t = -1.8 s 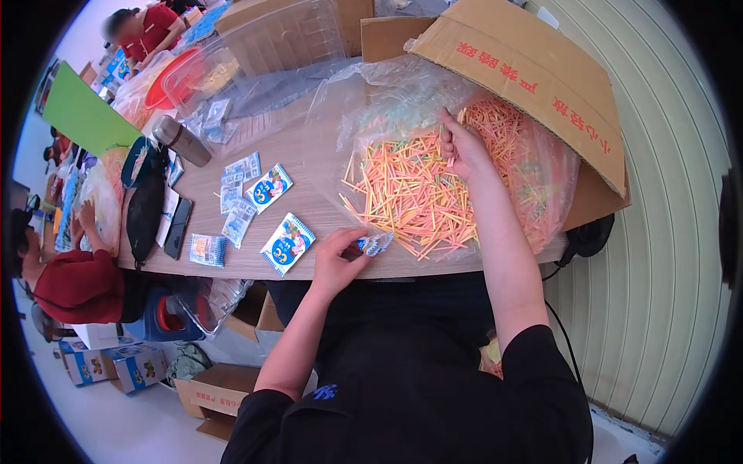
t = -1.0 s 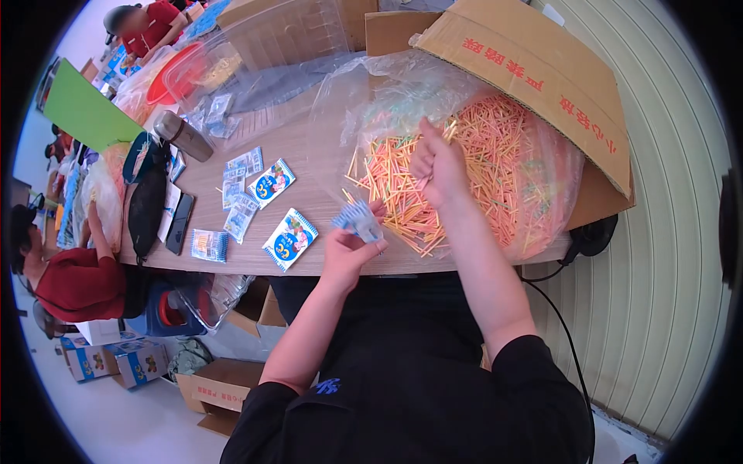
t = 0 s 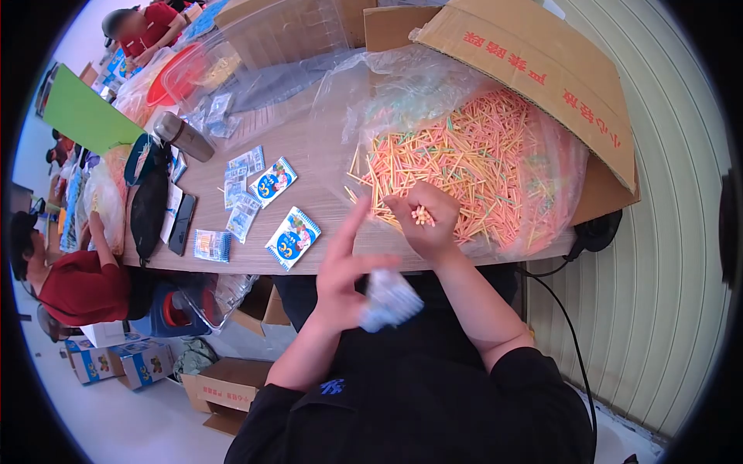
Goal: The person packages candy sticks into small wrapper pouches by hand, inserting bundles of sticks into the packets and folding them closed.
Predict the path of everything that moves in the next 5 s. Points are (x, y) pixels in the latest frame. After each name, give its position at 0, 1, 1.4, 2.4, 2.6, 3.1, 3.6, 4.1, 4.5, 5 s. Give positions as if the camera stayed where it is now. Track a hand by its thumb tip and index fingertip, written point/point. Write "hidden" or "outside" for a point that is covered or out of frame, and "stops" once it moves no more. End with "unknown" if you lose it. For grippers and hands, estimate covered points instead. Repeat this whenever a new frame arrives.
blue and white wrapper pouch: (390, 300) (448, 312) (442, 308) (360, 246) (362, 245) stops
bundle of candy sticks: (423, 216) (410, 235) (413, 238) (422, 236) (423, 239) (422, 243) (421, 241) (419, 240) (428, 194) (431, 204)
left hand: (398, 279)/(389, 245) (415, 292)/(414, 282) (410, 293)/(410, 278) (372, 256)/(363, 238) stops
right hand: (383, 200)/(407, 210) (373, 210)/(407, 232) (374, 212)/(411, 234) stops

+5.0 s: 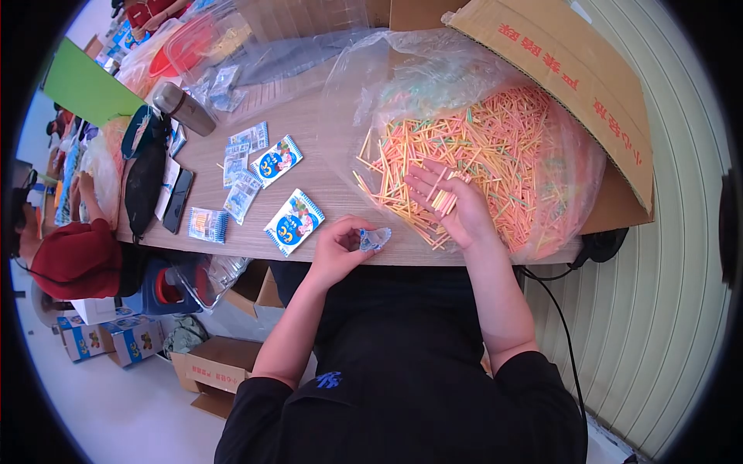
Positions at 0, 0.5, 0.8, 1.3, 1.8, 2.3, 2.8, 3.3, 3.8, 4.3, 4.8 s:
blue and white wrapper pouch: (373, 239) (374, 238) (375, 240) (370, 236) (372, 236) (367, 270) (368, 273) (377, 264) (370, 261) (363, 258) (357, 250)
bundle of candy sticks: (445, 198) (446, 203) (399, 233) (395, 215) (380, 244) (366, 269) hidden hidden hidden hidden hidden
left hand: (378, 251)/(374, 229) (377, 250)/(374, 229) (377, 252)/(374, 230) (377, 251)/(375, 228) (377, 248)/(366, 225) (377, 267)/(375, 249) (378, 273)/(379, 254) (382, 265)/(383, 247) (379, 268)/(380, 248) (370, 263)/(371, 248) (361, 243)/(363, 239)
right hand: (439, 179)/(424, 162) (460, 160)/(450, 179) (420, 176)/(408, 221) (371, 196)/(361, 208) (365, 246)/(370, 223) (384, 270)/(374, 256) (389, 272)/(378, 261) (399, 260)/(386, 242) (393, 255)/(379, 235) (381, 258)/(371, 237) (356, 270)/(356, 260)

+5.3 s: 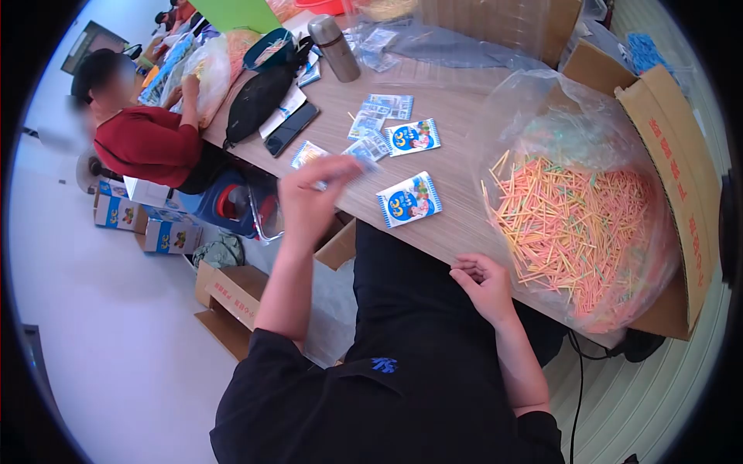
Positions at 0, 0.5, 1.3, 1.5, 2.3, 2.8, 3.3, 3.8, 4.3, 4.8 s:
blue and white wrapper pouch: (352, 169) (319, 162) (318, 160) (323, 166) hidden hidden hidden hidden hidden hidden
stack of filled candy pouches: (311, 159) (311, 159) (311, 159) (311, 159) (333, 195) (354, 209) (374, 213) (423, 249) (471, 252) (466, 259)
left hand: (351, 174)/(356, 163) (314, 168)/(320, 153) (332, 175)/(322, 157) (320, 184)/(322, 139) (317, 206)/(336, 177) (340, 212)/(349, 191) (371, 224)/(376, 192) (444, 251)/(427, 217) (461, 265)/(472, 225) (463, 263)/(484, 230)
right hand: (454, 271)/(456, 261) (454, 273)/(455, 266) (454, 271)/(455, 266) (454, 272)/(455, 267) (453, 272)/(455, 268) (375, 259)/(375, 242) (370, 230)/(375, 209) (413, 269)/(438, 232) (468, 265)/(476, 234) (463, 271)/(476, 236)

